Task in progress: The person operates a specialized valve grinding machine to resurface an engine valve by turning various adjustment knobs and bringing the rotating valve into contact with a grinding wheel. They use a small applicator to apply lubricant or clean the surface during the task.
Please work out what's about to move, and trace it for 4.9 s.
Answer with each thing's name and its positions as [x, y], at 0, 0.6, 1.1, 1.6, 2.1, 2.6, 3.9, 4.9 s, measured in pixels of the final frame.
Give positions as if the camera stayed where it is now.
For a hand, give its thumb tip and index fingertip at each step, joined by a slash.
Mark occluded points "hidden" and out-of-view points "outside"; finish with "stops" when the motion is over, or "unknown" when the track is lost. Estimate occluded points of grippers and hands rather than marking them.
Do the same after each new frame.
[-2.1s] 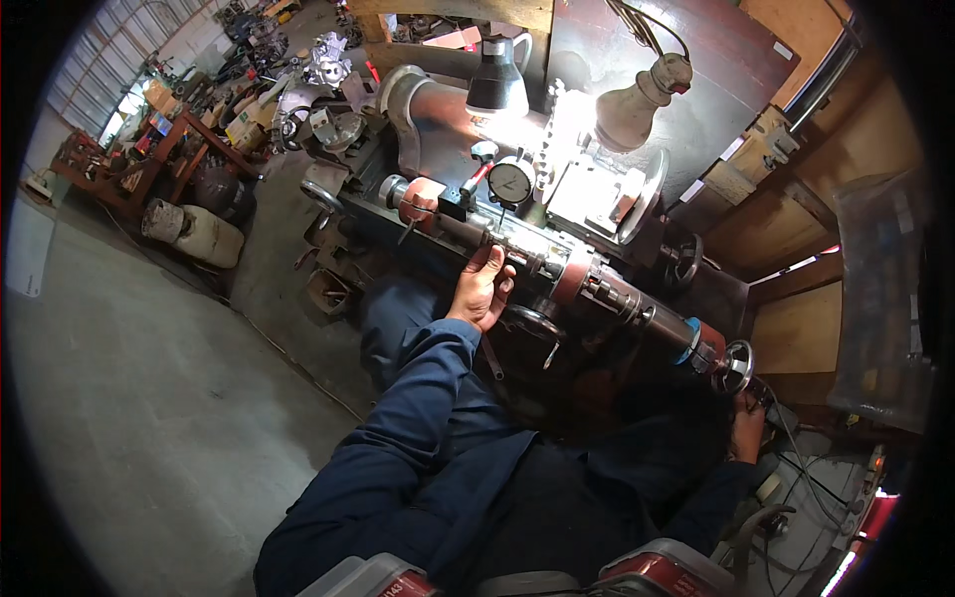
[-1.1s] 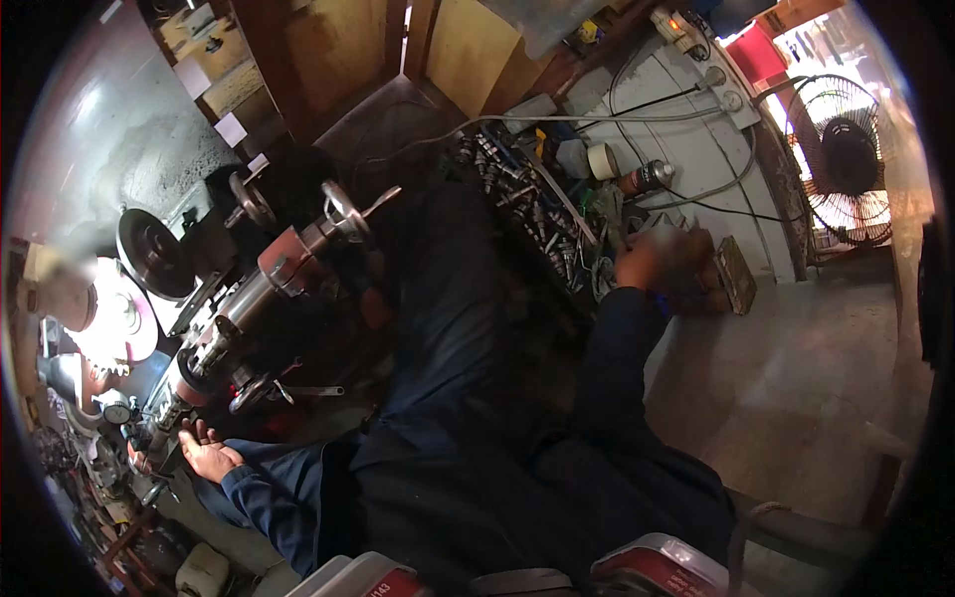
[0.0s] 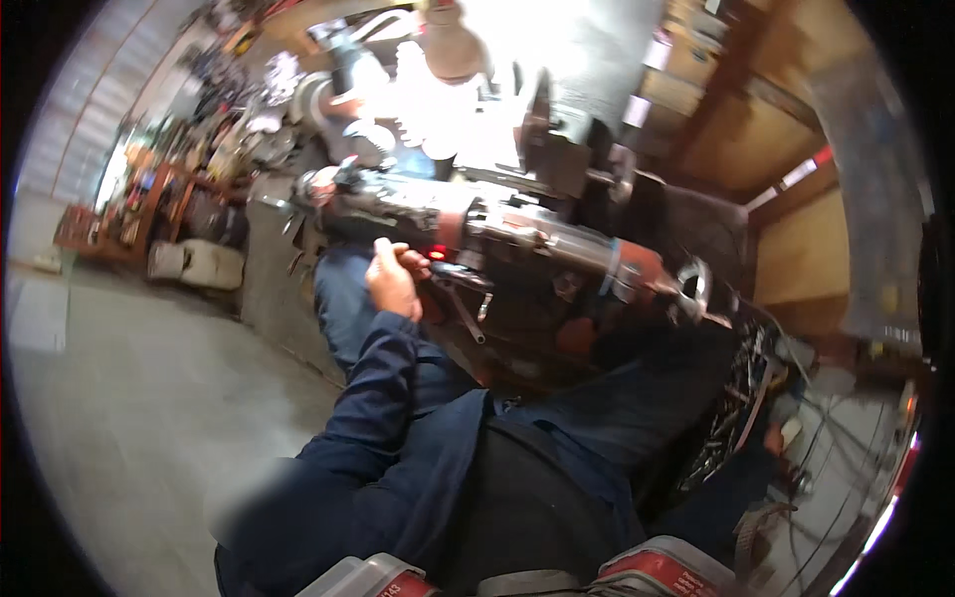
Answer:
blue and black hand tool: hidden [824, 302] [387, 190] [367, 187] [385, 198] hidden hidden hidden
steel camshaft workpiece: [406, 213] [397, 212] [393, 216] [399, 213] [401, 215] [392, 216] [380, 219] [379, 217]
workhead spindle with chrome handwheel: [575, 251] [575, 251] [575, 251] [575, 251] [575, 251] [575, 251] [636, 256] [660, 258]
left hand: [392, 237]/[410, 239] [434, 204]/[438, 208] [450, 217]/[447, 205] [451, 217]/[450, 199] [455, 219]/[453, 202] [443, 213]/[443, 202] [433, 210]/[428, 203] [434, 210]/[426, 204]
right hand: [762, 422]/[766, 431] [834, 316]/[873, 274] [392, 205]/[381, 156] [366, 201]/[360, 158] [382, 204]/[387, 159] [771, 298]/[773, 280] [737, 329]/[736, 330] [750, 282]/[739, 285]

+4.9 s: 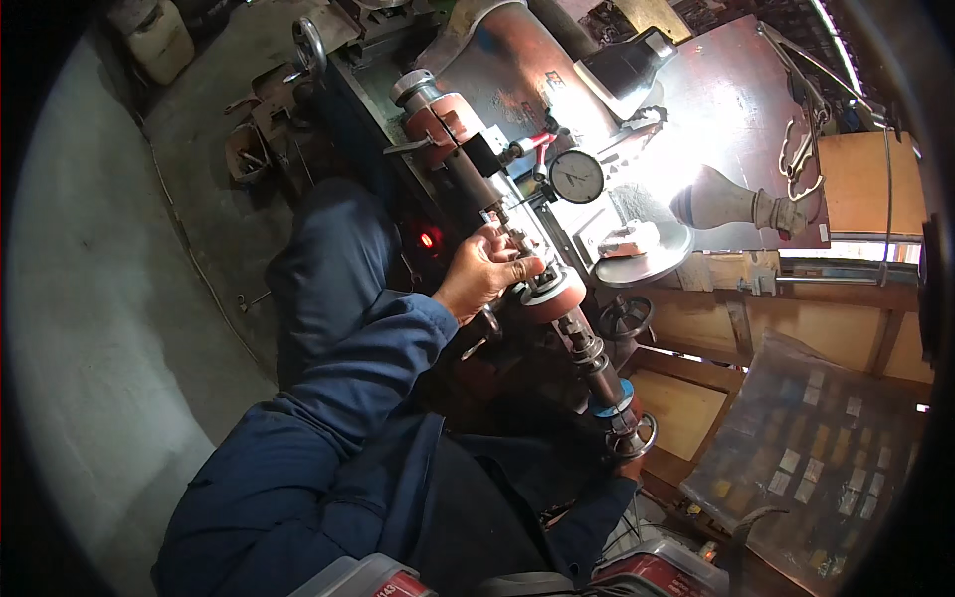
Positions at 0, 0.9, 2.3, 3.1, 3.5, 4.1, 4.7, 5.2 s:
blue and black hand tool: hidden hidden [567, 230] [662, 475] hidden hidden hidden hidden
steel camshaft workpiece: [516, 240] [513, 238] [536, 249] [526, 244] [517, 241] [516, 239] stops
left hand: [543, 262]/[525, 236] [542, 260]/[528, 234] [536, 284]/[547, 242] [534, 280]/[538, 241] [547, 264]/[531, 251] [535, 255]/[529, 241] stops
right hand: [643, 426]/[634, 422] [637, 456]/[624, 462] [554, 225]/[583, 202] [693, 443]/[694, 435] [636, 460]/[633, 457] [655, 427]/[651, 425] [653, 449]/[644, 449] [641, 452]/[637, 450]

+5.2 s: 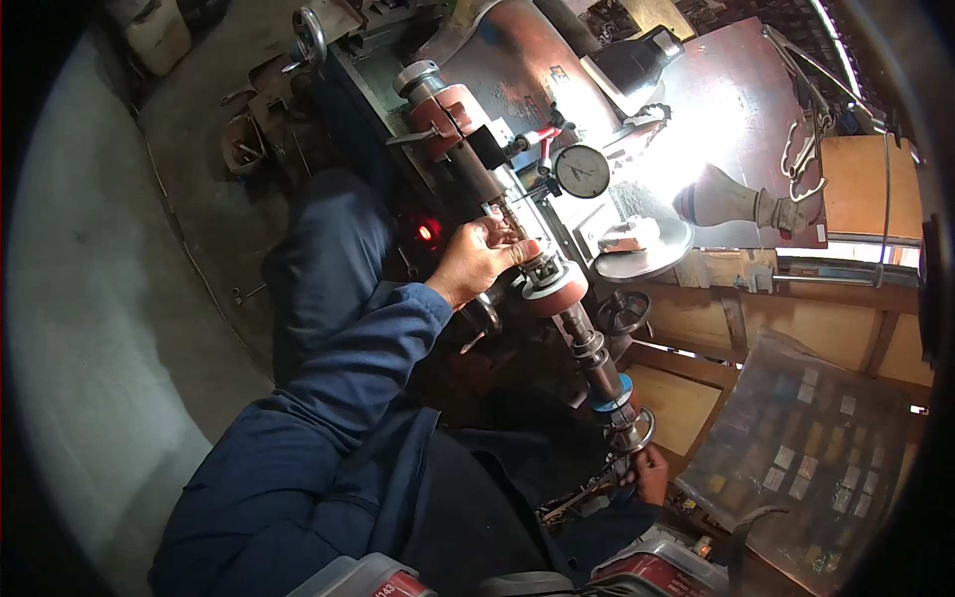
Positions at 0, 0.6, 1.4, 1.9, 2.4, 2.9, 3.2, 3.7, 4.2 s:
left hand: [540, 246]/[534, 234] [539, 249]/[536, 234] [540, 242]/[524, 232] [509, 239]/[506, 230] [493, 240]/[485, 219] [523, 239]/[517, 231] [476, 238]/[475, 220] [528, 245]/[512, 229] [532, 251]/[519, 240]
right hand: [637, 449]/[633, 447] [638, 452]/[631, 450] [619, 427]/[620, 421] [623, 420]/[622, 414] [617, 455]/[627, 454] [545, 526]/[562, 528] [568, 521]/[589, 529] [634, 433]/[637, 423] [637, 434]/[636, 430]

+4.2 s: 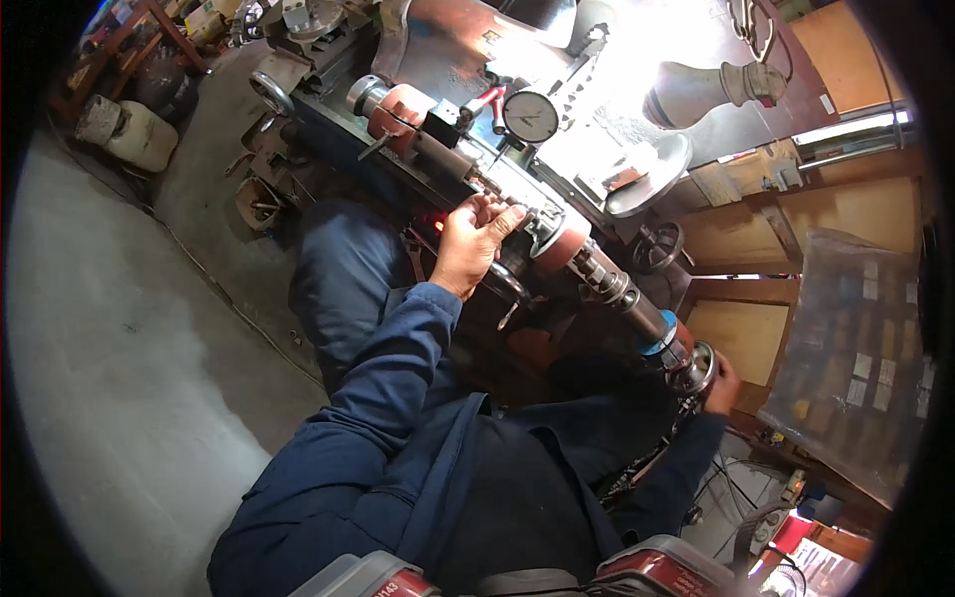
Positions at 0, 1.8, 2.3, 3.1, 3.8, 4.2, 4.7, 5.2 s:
dial indicator with magnetic base: [530, 116] [530, 116] [530, 116] [530, 116] [467, 80] [493, 47] [687, 476] hidden
left hand: [522, 211]/[511, 205] [504, 214]/[519, 193] [509, 217]/[523, 201] [448, 303]/[456, 266] [442, 95]/[431, 73] [492, 136]/[476, 94] [414, 107]/[416, 83] [400, 94]/[405, 85]
right hand: [704, 369]/[702, 365] [691, 375]/[691, 362] [691, 378]/[690, 367] [681, 415]/[687, 406] [547, 403]/[557, 383] [563, 398]/[624, 362] [677, 467]/[675, 487] [646, 484]/[645, 499]

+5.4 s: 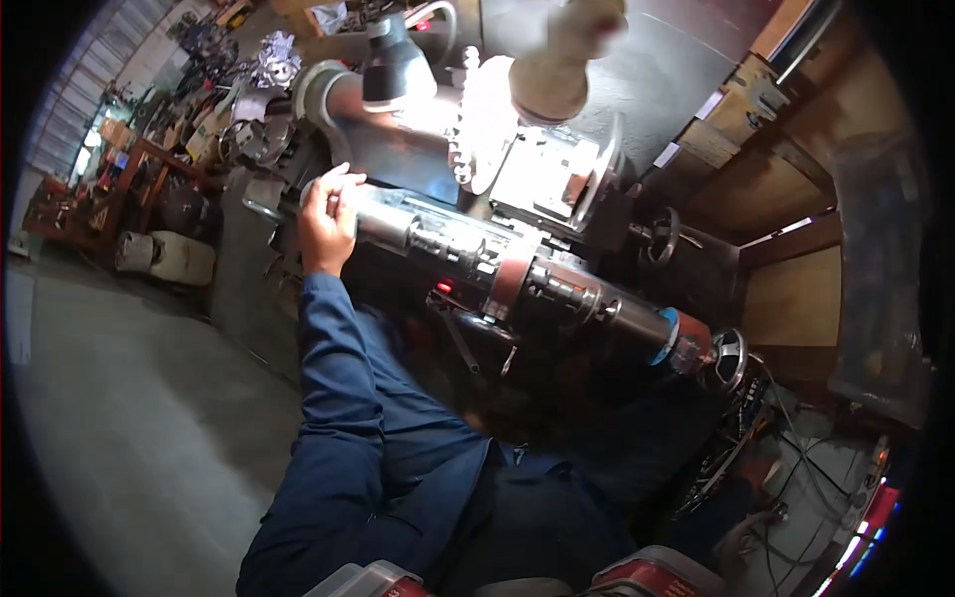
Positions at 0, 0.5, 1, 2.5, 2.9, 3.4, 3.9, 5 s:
steel camshaft workpiece: [448, 251] [460, 218] [478, 208] [467, 207] stops
workhead spindle with chrome handwheel: [633, 321] [647, 281] [664, 279] [648, 287] [650, 262] [650, 262] [637, 273] [630, 273]
red and steel tailstock: [352, 213] [356, 174] [368, 169] [367, 174] [382, 170] [423, 131] stops
left hand: [337, 193]/[335, 176] [379, 140]/[373, 119] [387, 128]/[381, 126] [367, 141]/[358, 138] [365, 133]/[360, 140] [393, 207]/[385, 199] [472, 245]/[461, 215] [422, 204]/[441, 230]
right hand: [763, 427]/[781, 432] [754, 311]/[764, 300] [766, 298]/[772, 290] [767, 326]/[788, 316] [703, 340]/[714, 316] [598, 273]/[608, 229] [591, 285]/[605, 243] [587, 283]/[606, 256]

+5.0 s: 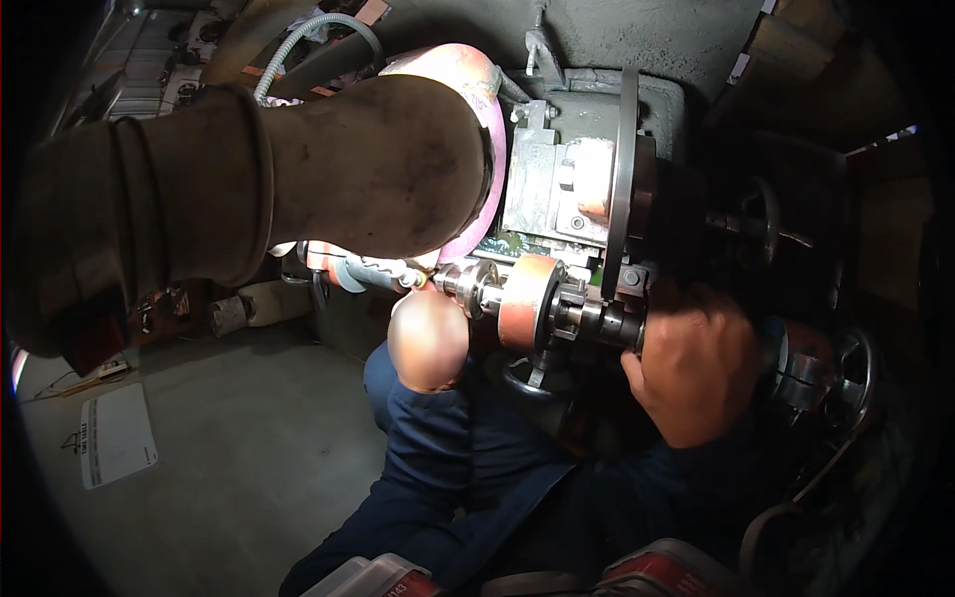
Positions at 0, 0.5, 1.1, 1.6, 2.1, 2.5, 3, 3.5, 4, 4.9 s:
steel camshaft workpiece: [460, 279] [455, 284] [461, 285] [456, 294] [496, 283] [506, 268] [502, 269] [478, 279] [464, 263] [460, 285]
workhead spindle with chrome handwheel: [694, 340] [693, 339] [696, 347] [681, 341] [690, 325] [690, 323] [688, 320] [703, 345] [707, 327] [709, 345]
red and steel tailstock: [328, 260] [328, 260] [328, 260] [320, 290] [348, 278] [353, 271] [353, 271] [353, 271] [351, 252] [343, 269]
left hand: [415, 278]/[447, 300] [408, 273]/[445, 296] [413, 275]/[453, 307] [447, 306]/[427, 268] [483, 287]/[489, 260] [489, 259]/[491, 241] [483, 261]/[489, 239] [346, 259]/[344, 246] [340, 212]/[338, 206] [318, 227]/[323, 218]
right hand: [637, 348]/[661, 309] [646, 348]/[654, 322] [638, 351]/[658, 327] [641, 341]/[659, 319] [646, 321]/[659, 299] [643, 321]/[663, 299] [641, 322]/[661, 295] [655, 334]/[665, 297] [658, 327]/[673, 278] [667, 316]/[674, 297]

